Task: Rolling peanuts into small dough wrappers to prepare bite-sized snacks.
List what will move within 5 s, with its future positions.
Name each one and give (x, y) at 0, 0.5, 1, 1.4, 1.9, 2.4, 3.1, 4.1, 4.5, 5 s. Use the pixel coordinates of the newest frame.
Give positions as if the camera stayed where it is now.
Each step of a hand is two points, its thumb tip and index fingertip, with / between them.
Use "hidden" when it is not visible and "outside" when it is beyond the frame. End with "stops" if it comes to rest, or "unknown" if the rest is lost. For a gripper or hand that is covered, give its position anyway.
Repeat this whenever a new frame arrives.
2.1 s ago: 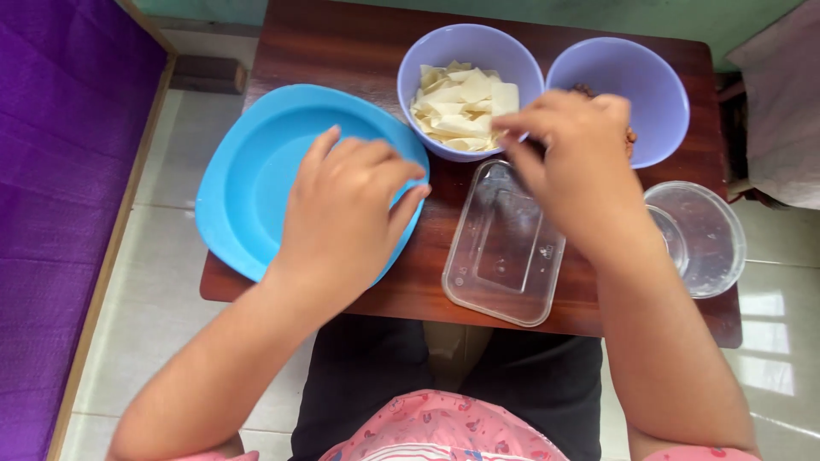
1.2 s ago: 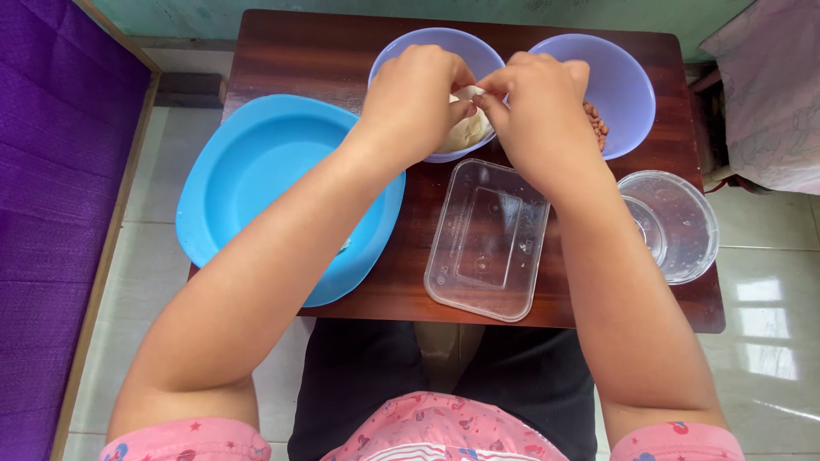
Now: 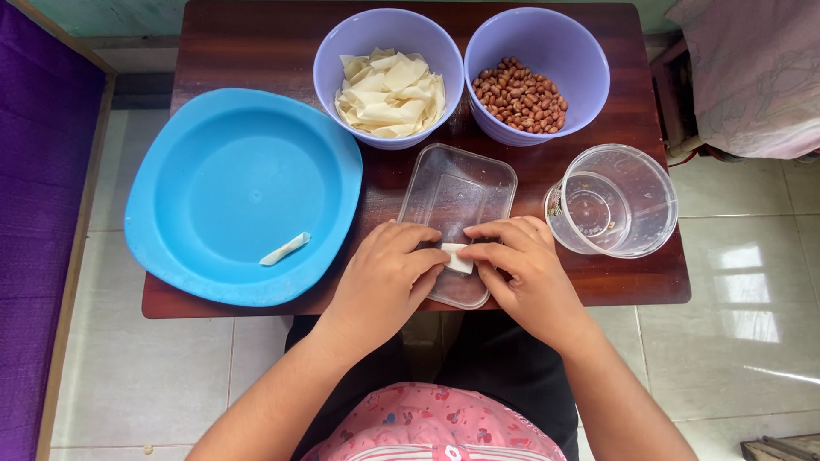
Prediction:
reddish-brown peanut: hidden hidden hidden hidden hidden hidden hidden hidden (476, 250) (461, 262)
left hand: (439, 268)/(444, 259) (436, 286)/(440, 271) (440, 281)/(443, 269) (438, 262)/(443, 248) (454, 265)/(455, 252) (509, 102)/(521, 111) (507, 77)/(518, 83) (520, 77)/(532, 63) (469, 249)/(453, 248) (453, 274)/(455, 261)
right hand: (476, 258)/(461, 256) (483, 269)/(467, 270) (468, 287)/(463, 277) (466, 274)/(463, 259) (467, 277)/(464, 265) (563, 111)/(561, 109) (557, 91)/(548, 118) (552, 84)/(552, 84) (485, 269)/(479, 257) (467, 267)/(461, 258)

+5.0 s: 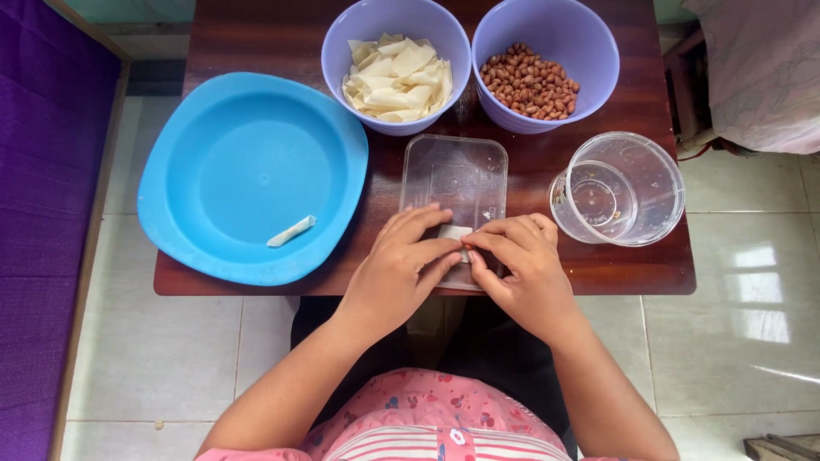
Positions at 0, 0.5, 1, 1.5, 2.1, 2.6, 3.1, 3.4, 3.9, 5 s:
reddish-brown peanut: (465, 246) hidden hidden hidden (449, 244) (446, 242) hidden hidden hidden hidden
left hand: (458, 258)/(459, 246) (446, 249)/(455, 232) (444, 254)/(448, 242) (447, 256)/(445, 245) (444, 256)/(443, 239) (436, 249)/(443, 239) (442, 253)/(443, 241) (441, 252)/(442, 243) (442, 250)/(443, 244) (448, 250)/(445, 245)
right hand: (471, 251)/(465, 242) (470, 251)/(464, 242) (463, 253)/(456, 245) (458, 254)/(457, 243) (455, 250)/(454, 244) (453, 252)/(452, 245) (453, 252)/(452, 245) (452, 250)/(451, 244) (453, 249)/(452, 243) (456, 244)/(453, 228)

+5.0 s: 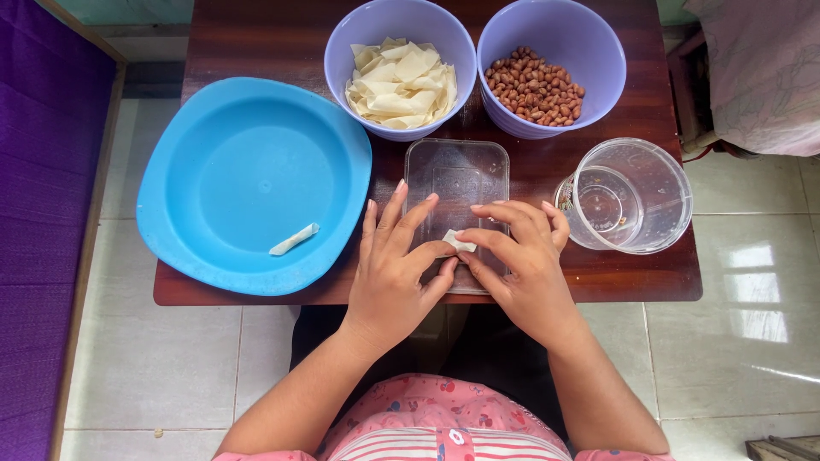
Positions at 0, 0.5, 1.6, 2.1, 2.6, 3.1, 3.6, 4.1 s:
right hand: (462, 252)/(459, 236) (461, 252)/(463, 246) (462, 249)/(464, 238) (462, 247)/(464, 242) (462, 244)/(464, 238) (466, 248)/(461, 227) (571, 234)/(601, 213) (583, 224)/(606, 247)

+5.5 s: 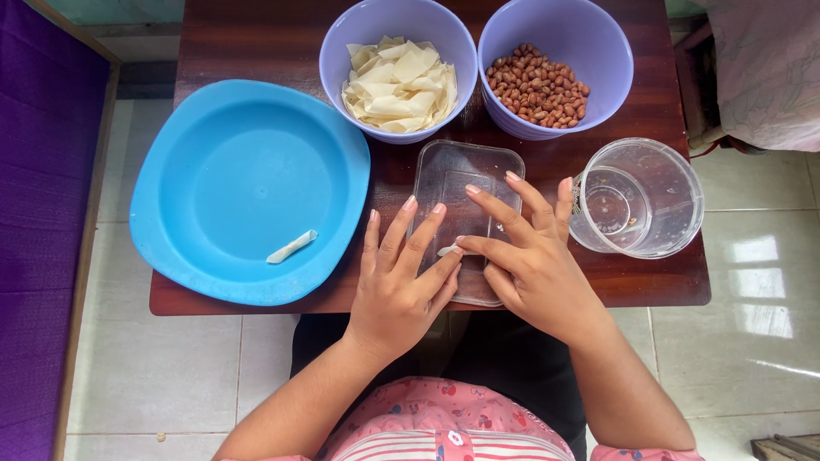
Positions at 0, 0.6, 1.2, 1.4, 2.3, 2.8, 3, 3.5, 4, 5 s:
left hand: (456, 262)/(458, 252) (455, 262)/(459, 252) (456, 261)/(460, 248) (454, 261)/(459, 244) (456, 258)/(452, 241) (446, 251)/(443, 246) (454, 257)/(458, 243) (459, 260)/(465, 241) (458, 260)/(462, 240) (470, 303)/(467, 218)
right hand: (490, 254)/(459, 248) (499, 254)/(470, 248) (465, 260)/(466, 254) (466, 253)/(467, 252) (470, 251)/(466, 247) stops

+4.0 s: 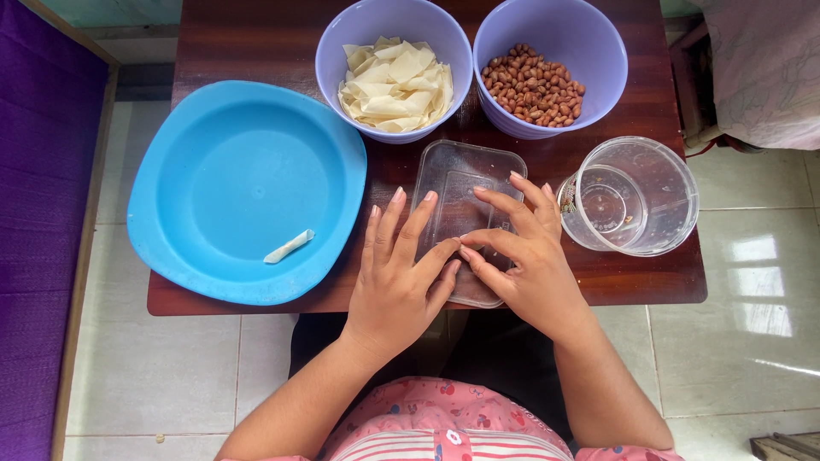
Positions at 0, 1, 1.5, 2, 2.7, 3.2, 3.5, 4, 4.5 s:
small white dough wrapper: (454, 243) (456, 246) (460, 244) (458, 245) (463, 263) (462, 275) (459, 277) (415, 273) (298, 239)
left hand: (453, 259)/(457, 239) (466, 302)/(462, 217) (477, 282)/(455, 217) (458, 253)/(455, 236) (472, 273)/(469, 254) (474, 288)/(469, 279) (475, 290)/(462, 248) (411, 288)/(411, 270) (273, 257)/(274, 241)
right hand: (465, 250)/(463, 246) (469, 251)/(467, 249) (468, 252)/(462, 237) (466, 250)/(468, 244) (483, 262)/(474, 271) (477, 289)/(480, 269) (477, 285)/(476, 275) (416, 284)/(411, 275) (287, 248)/(290, 246)

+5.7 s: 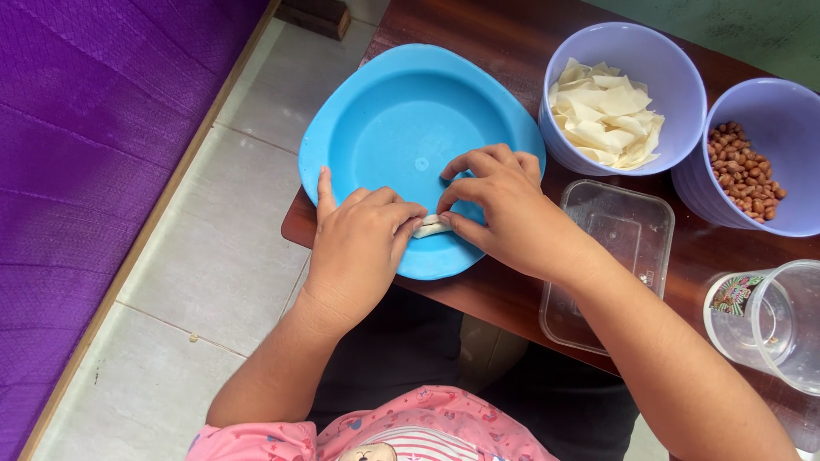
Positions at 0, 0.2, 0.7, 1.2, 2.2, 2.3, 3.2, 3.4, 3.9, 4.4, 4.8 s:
small white dough wrapper: hidden hidden hidden hidden (668, 108) (669, 106) (690, 234) (626, 295) (612, 296) (602, 290) (604, 290)
left hand: (418, 220)/(423, 220) (417, 220)/(424, 219) (431, 223)/(429, 204) (579, 163)/(571, 145) (664, 117)/(649, 126) (661, 115)/(638, 122) (673, 239)/(693, 230) (611, 290)/(632, 270) (590, 306)/(607, 276) (579, 288)/(600, 269) (582, 296)/(598, 270)
right hand: (440, 221)/(442, 221) (443, 222)/(443, 222) (448, 222)/(446, 210) (612, 143)/(612, 121) (682, 104)/(688, 101) (684, 106)/(696, 94) (707, 233)/(722, 212) (642, 291)/(643, 273) (619, 292)/(624, 269) (601, 306)/(611, 284) (602, 312)/(611, 292)

